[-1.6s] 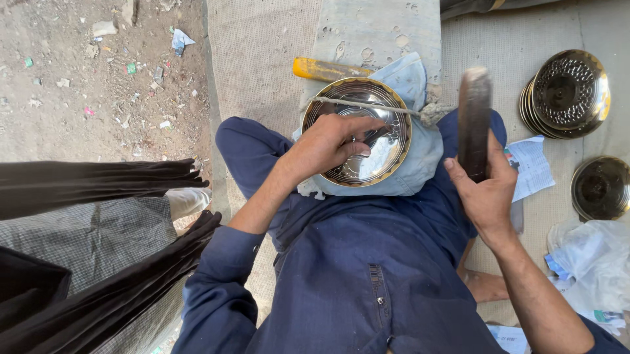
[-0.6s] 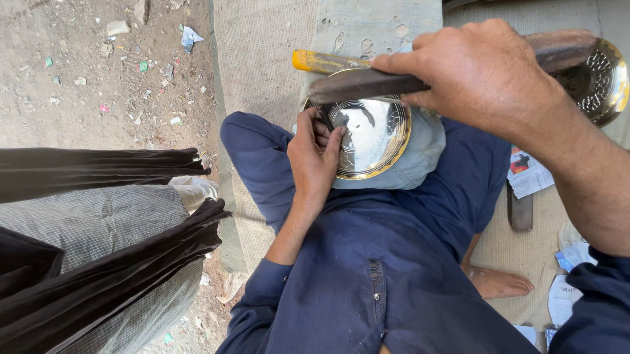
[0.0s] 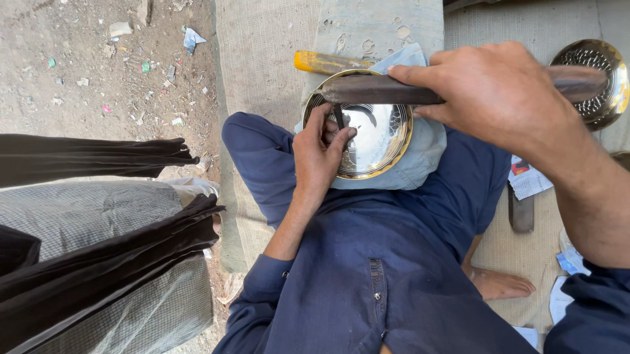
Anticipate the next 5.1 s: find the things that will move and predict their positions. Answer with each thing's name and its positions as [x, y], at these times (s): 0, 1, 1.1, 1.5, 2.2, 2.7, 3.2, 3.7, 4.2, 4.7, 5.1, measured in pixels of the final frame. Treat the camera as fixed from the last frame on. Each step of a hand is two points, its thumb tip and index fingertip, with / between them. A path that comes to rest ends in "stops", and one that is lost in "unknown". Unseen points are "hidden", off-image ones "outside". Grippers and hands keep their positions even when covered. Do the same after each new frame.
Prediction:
long dark wooden striking stick: [463, 87] [444, 71] [477, 87] [491, 130] [475, 205] [494, 132] [487, 116] [478, 186] [462, 225] stops
small dark metal punch: [340, 120] [348, 122] [351, 121] [374, 124] [393, 152] [371, 117] [370, 118] [388, 135] [393, 161] [393, 158] [391, 165]
left hand: [348, 128]/[331, 105] [361, 132]/[344, 108] [364, 131]/[347, 106] [380, 141]/[383, 106] [387, 163]/[410, 144] [374, 137]/[373, 106] [375, 138]/[371, 108] [385, 152]/[399, 122] [383, 171]/[405, 156] [384, 169]/[406, 155] [382, 173]/[405, 163]
right hand: [414, 110]/[392, 62] [410, 96]/[392, 35] [422, 110]/[402, 56] [460, 145]/[461, 92] [454, 205]/[481, 171] [458, 140]/[468, 86] [447, 136]/[451, 79] [452, 191]/[475, 146] [440, 219]/[468, 195] [439, 219]/[474, 196] [436, 217]/[464, 194]

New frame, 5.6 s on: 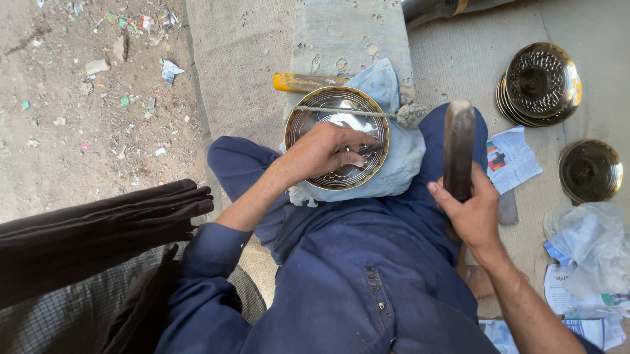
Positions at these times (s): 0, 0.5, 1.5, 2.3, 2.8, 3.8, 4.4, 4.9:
long dark wooden striking stick: [458, 177] [436, 123] [416, 74] [442, 94] [462, 197] [450, 220] [463, 192] [447, 162]
small dark metal punch: [365, 149] [339, 132] [322, 134] [345, 129] [371, 155] [381, 162] [378, 157] [360, 139]
left hand: [364, 163]/[377, 140] [345, 147]/[337, 125] [336, 141]/[316, 121] [354, 146]/[344, 114] [371, 168]/[388, 139] [373, 174]/[392, 155] [372, 169]/[391, 148] [363, 153]/[370, 125]
right hand: [428, 189]/[446, 154] [406, 136]/[397, 90] [383, 104]/[362, 59] [416, 122]/[401, 70] [438, 201]/[458, 157] [429, 220]/[453, 193] [432, 197]/[452, 174] [423, 169]/[435, 124]

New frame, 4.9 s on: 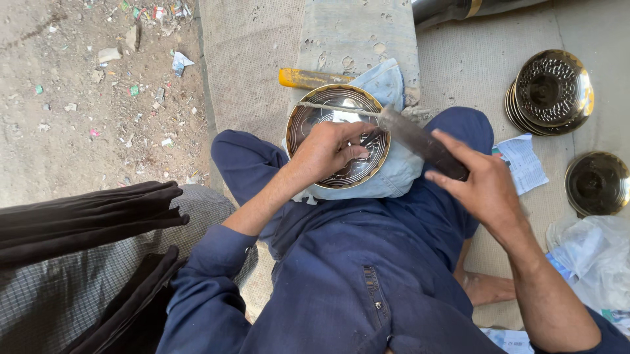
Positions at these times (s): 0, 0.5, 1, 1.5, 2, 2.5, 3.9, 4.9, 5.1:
long dark wooden striking stick: [453, 167] [459, 158] [438, 108] [418, 80] [425, 82] [433, 94] [447, 227] [458, 111] [439, 92]
small dark metal punch: [367, 140] [342, 135] [339, 129] [321, 138] [325, 137] [340, 130] [376, 167] [350, 124] [335, 128]
left hand: [369, 154]/[378, 127] [348, 151]/[343, 124] [347, 146]/[337, 117] [336, 146]/[317, 132] [339, 142]/[320, 126] [351, 147]/[339, 122] [370, 179]/[391, 161] [358, 142]/[350, 110] [347, 141]/[330, 119]
right hand: [429, 173]/[443, 129] [430, 163]/[441, 116] [405, 126]/[392, 82] [383, 115]/[353, 76] [383, 109]/[356, 67] [405, 120]/[391, 73] [430, 228]/[455, 198] [425, 126]/[414, 77] [402, 116]/[381, 72]

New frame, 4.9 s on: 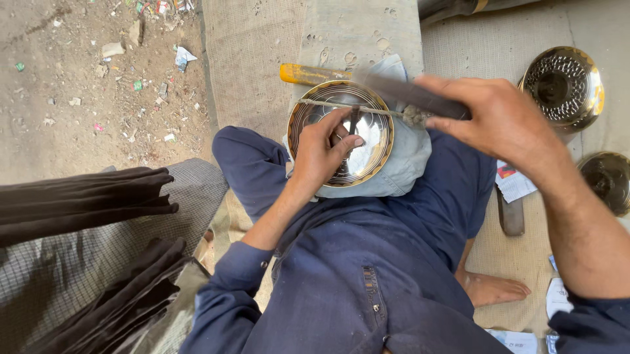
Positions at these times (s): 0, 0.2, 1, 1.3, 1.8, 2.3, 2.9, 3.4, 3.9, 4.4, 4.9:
long dark wooden striking stick: [463, 111] [444, 91] [470, 116] [482, 168] [469, 210] [479, 164] [459, 108] [465, 129] [481, 167] [455, 223] [470, 218]
small dark metal punch: [353, 123] [338, 127] [364, 130] [381, 143] [393, 163] [379, 144] [358, 131] [361, 140] [377, 146] [385, 172] [388, 172]
left hand: [361, 141]/[353, 109] [349, 140]/[333, 117] [370, 148]/[366, 115] [379, 159]/[390, 128] [384, 178]/[407, 154] [379, 161]/[387, 132] [363, 148]/[358, 122] [366, 155]/[365, 124] [377, 164]/[388, 132] [380, 184]/[403, 166] [381, 185]/[402, 168]
right hand: [429, 126]/[418, 76] [406, 115]/[385, 71] [435, 131]/[437, 79] [456, 181]/[465, 136] [449, 207]/[479, 176] [451, 177]/[463, 135] [421, 128]/[417, 81] [435, 143]/[439, 94] [450, 184]/[465, 139] [443, 225]/[473, 196] [444, 220]/[475, 193]

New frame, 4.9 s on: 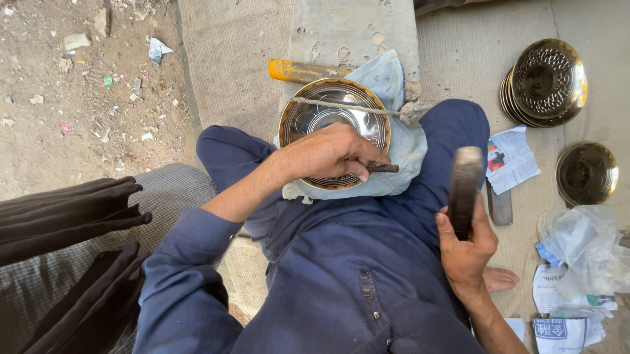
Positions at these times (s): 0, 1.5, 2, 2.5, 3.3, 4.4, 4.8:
long dark wooden striking stick: [461, 211] [418, 59] [438, 77] [456, 151] [451, 165] [413, 73] [437, 91]
small dark metal punch: [378, 168] [307, 126] [318, 126] [354, 141] [357, 137] [310, 122] [324, 122]
left hand: [371, 182]/[392, 163] [324, 138]/[302, 115] [331, 140]/[313, 114] [352, 161]/[367, 128] [353, 156]/[364, 126] [324, 134]/[303, 112] [335, 139]/[322, 112]
right hand: [435, 213]/[465, 185] [379, 90]/[357, 40] [389, 102]/[365, 55] [428, 157]/[442, 108] [426, 169]/[445, 129] [373, 98]/[352, 46] [390, 109]/[379, 62]

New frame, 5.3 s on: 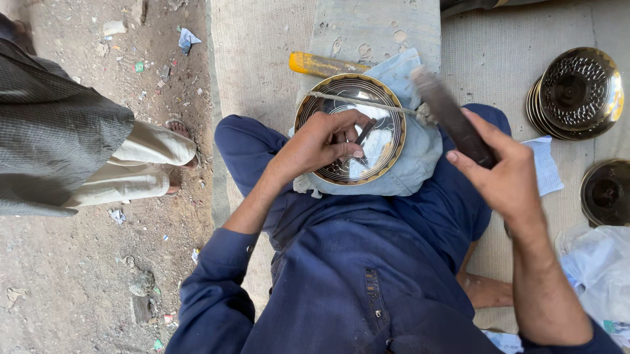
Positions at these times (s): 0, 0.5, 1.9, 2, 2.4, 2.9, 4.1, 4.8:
long dark wooden striking stick: [477, 150] [467, 200] [450, 97] [441, 89] [429, 77] [465, 128] [447, 178] [508, 182]
small dark metal punch: [364, 134] [379, 158] [326, 120] [325, 120] [326, 120] [354, 129] [367, 132] [263, 130]
left hand: [363, 154]/[371, 128] [372, 170]/[394, 153] [338, 135]/[321, 107] [336, 134]/[318, 107] [340, 133]/[322, 109] [358, 148]/[357, 118] [363, 151]/[374, 123] [277, 132]/[262, 114]
right hand: [446, 158]/[459, 112] [439, 203]/[471, 175] [416, 118]/[404, 73] [403, 107]/[393, 57] [400, 102]/[379, 58] [429, 142]/[423, 91] [432, 184]/[452, 147] [490, 178]/[521, 159]

